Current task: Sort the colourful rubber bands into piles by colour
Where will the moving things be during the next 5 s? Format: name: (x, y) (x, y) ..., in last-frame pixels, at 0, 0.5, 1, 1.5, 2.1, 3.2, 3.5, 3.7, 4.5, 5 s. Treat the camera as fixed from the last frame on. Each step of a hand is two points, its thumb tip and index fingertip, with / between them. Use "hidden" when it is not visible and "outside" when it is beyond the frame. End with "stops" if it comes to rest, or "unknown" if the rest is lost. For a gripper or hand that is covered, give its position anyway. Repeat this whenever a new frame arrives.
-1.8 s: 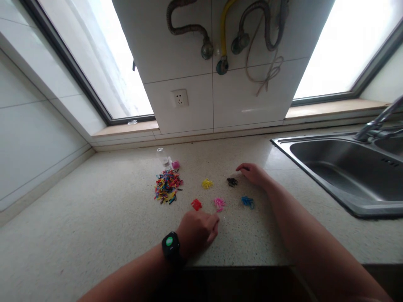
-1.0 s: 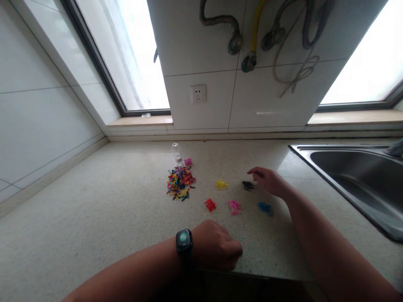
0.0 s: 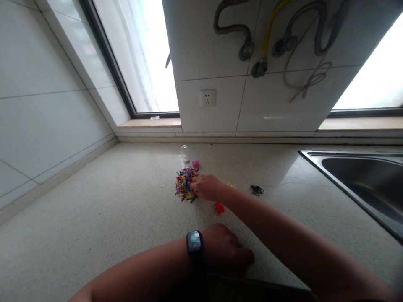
yellow rubber band: hidden (190, 185) (192, 185) (230, 180) hidden hidden hidden hidden hidden hidden
left hand: (248, 270)/(247, 261) (248, 269)/(247, 261) (246, 269)/(247, 260) (247, 267)/(243, 261) (246, 266)/(241, 262) (245, 265)/(240, 263) (246, 266)/(241, 262) (246, 268)/(239, 264) (186, 183)/(186, 183) (184, 181)/(183, 181)
right hand: (196, 191)/(195, 192) (194, 193)/(193, 194) (198, 189)/(196, 188) (233, 180)/(230, 180) (261, 178)/(255, 177) (265, 179)/(260, 178) stops

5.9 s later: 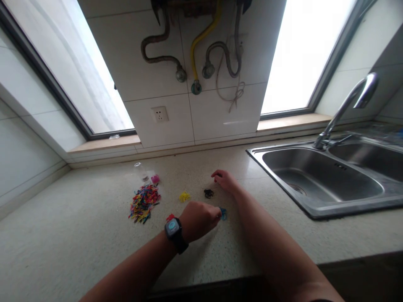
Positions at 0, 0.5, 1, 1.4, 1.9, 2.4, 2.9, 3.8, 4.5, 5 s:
black rubber band: hidden hidden hidden hidden hidden (155, 199) (166, 198) (211, 191) hidden hidden
left hand: (218, 217)/(215, 219) (212, 230)/(213, 230) outside/(201, 298) outside/(200, 297) (202, 301)/(196, 296) outside/(203, 292) outside/(195, 296) (205, 294)/(198, 289) (202, 299)/(193, 297) (184, 256)/(185, 253)
right hand: (216, 178)/(211, 178) (216, 178)/(211, 177) (217, 177)/(213, 177) (216, 179)/(213, 178) (206, 173)/(205, 173) (157, 202)/(161, 199) (171, 197)/(172, 196) (214, 192)/(214, 191) (215, 181)/(216, 183) (216, 180)/(216, 182)

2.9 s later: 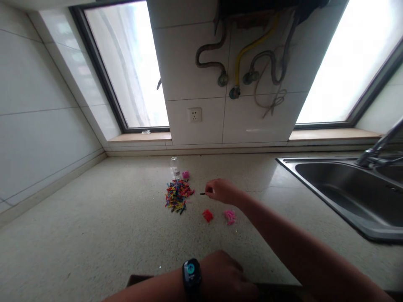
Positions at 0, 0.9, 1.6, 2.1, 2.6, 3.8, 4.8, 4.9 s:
black rubber band: (203, 194) (245, 194) hidden hidden hidden hidden hidden hidden
pink rubber band: hidden hidden hidden hidden (186, 196) (230, 220) hidden hidden
left hand: outside/(244, 295) (251, 296)/(242, 289) (252, 300)/(242, 295) (232, 252)/(231, 249) (188, 200)/(186, 199) (228, 225)/(228, 224) (247, 293)/(258, 282) (247, 292)/(258, 284)
right hand: (208, 193)/(208, 193) (249, 195)/(248, 194) (250, 185)/(248, 187) (250, 184)/(249, 186) (250, 183)/(249, 186) (248, 185)/(247, 187) stops

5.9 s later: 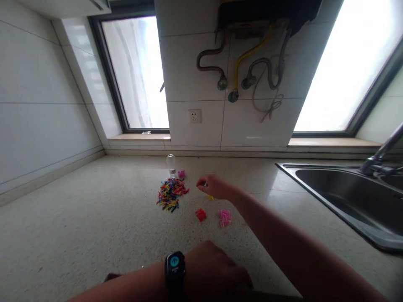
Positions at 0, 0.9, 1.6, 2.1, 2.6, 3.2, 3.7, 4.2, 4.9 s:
black rubber band: hidden (187, 189) (242, 185) (242, 195) hidden hidden hidden hidden hidden
right hand: (200, 188)/(198, 188) (189, 188)/(188, 188) (245, 188)/(244, 189) (246, 196)/(244, 195) (246, 189)/(246, 192) (246, 185)/(245, 189) stops

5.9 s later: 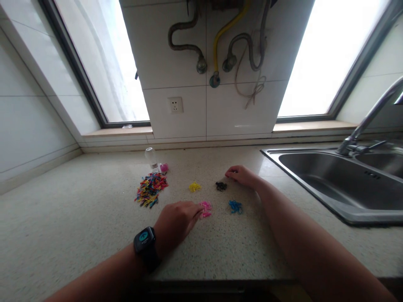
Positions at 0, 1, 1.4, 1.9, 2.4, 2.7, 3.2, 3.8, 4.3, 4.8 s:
red rubber band: hidden hidden hidden (168, 183) (168, 184) (180, 196) (182, 203) hidden hidden hidden
left hand: (200, 214)/(203, 214) (195, 248)/(186, 248) (196, 249)/(186, 248) (197, 251)/(186, 248) (197, 251)/(186, 247) (197, 249)/(186, 247) (197, 246)/(188, 245) (194, 244)/(184, 246) (194, 244)/(183, 244) (156, 184)/(153, 187)
right hand: (226, 174)/(226, 177) (225, 175)/(225, 176) (199, 174)/(199, 174) (170, 185)/(170, 183) (172, 184)/(172, 184) (185, 195)/(184, 195) (186, 202)/(185, 201) (224, 170)/(223, 172) stops

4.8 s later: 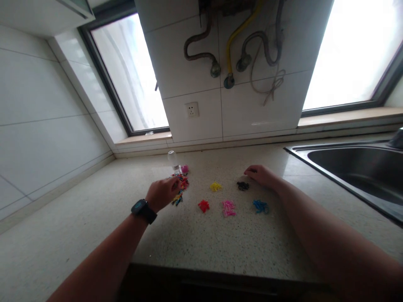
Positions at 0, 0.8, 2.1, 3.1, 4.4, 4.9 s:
blue rubber band: hidden (168, 184) (219, 193) hidden hidden hidden
left hand: (181, 184)/(178, 187) (170, 186)/(170, 185) (216, 194)/(216, 192) (263, 234)/(261, 232) (243, 275)/(247, 262) (245, 280)/(242, 262)
right hand: (246, 173)/(245, 175) (246, 173)/(245, 175) (246, 173)/(245, 175) (246, 173)/(245, 174) (235, 170)/(234, 169) (182, 190)/(182, 190)

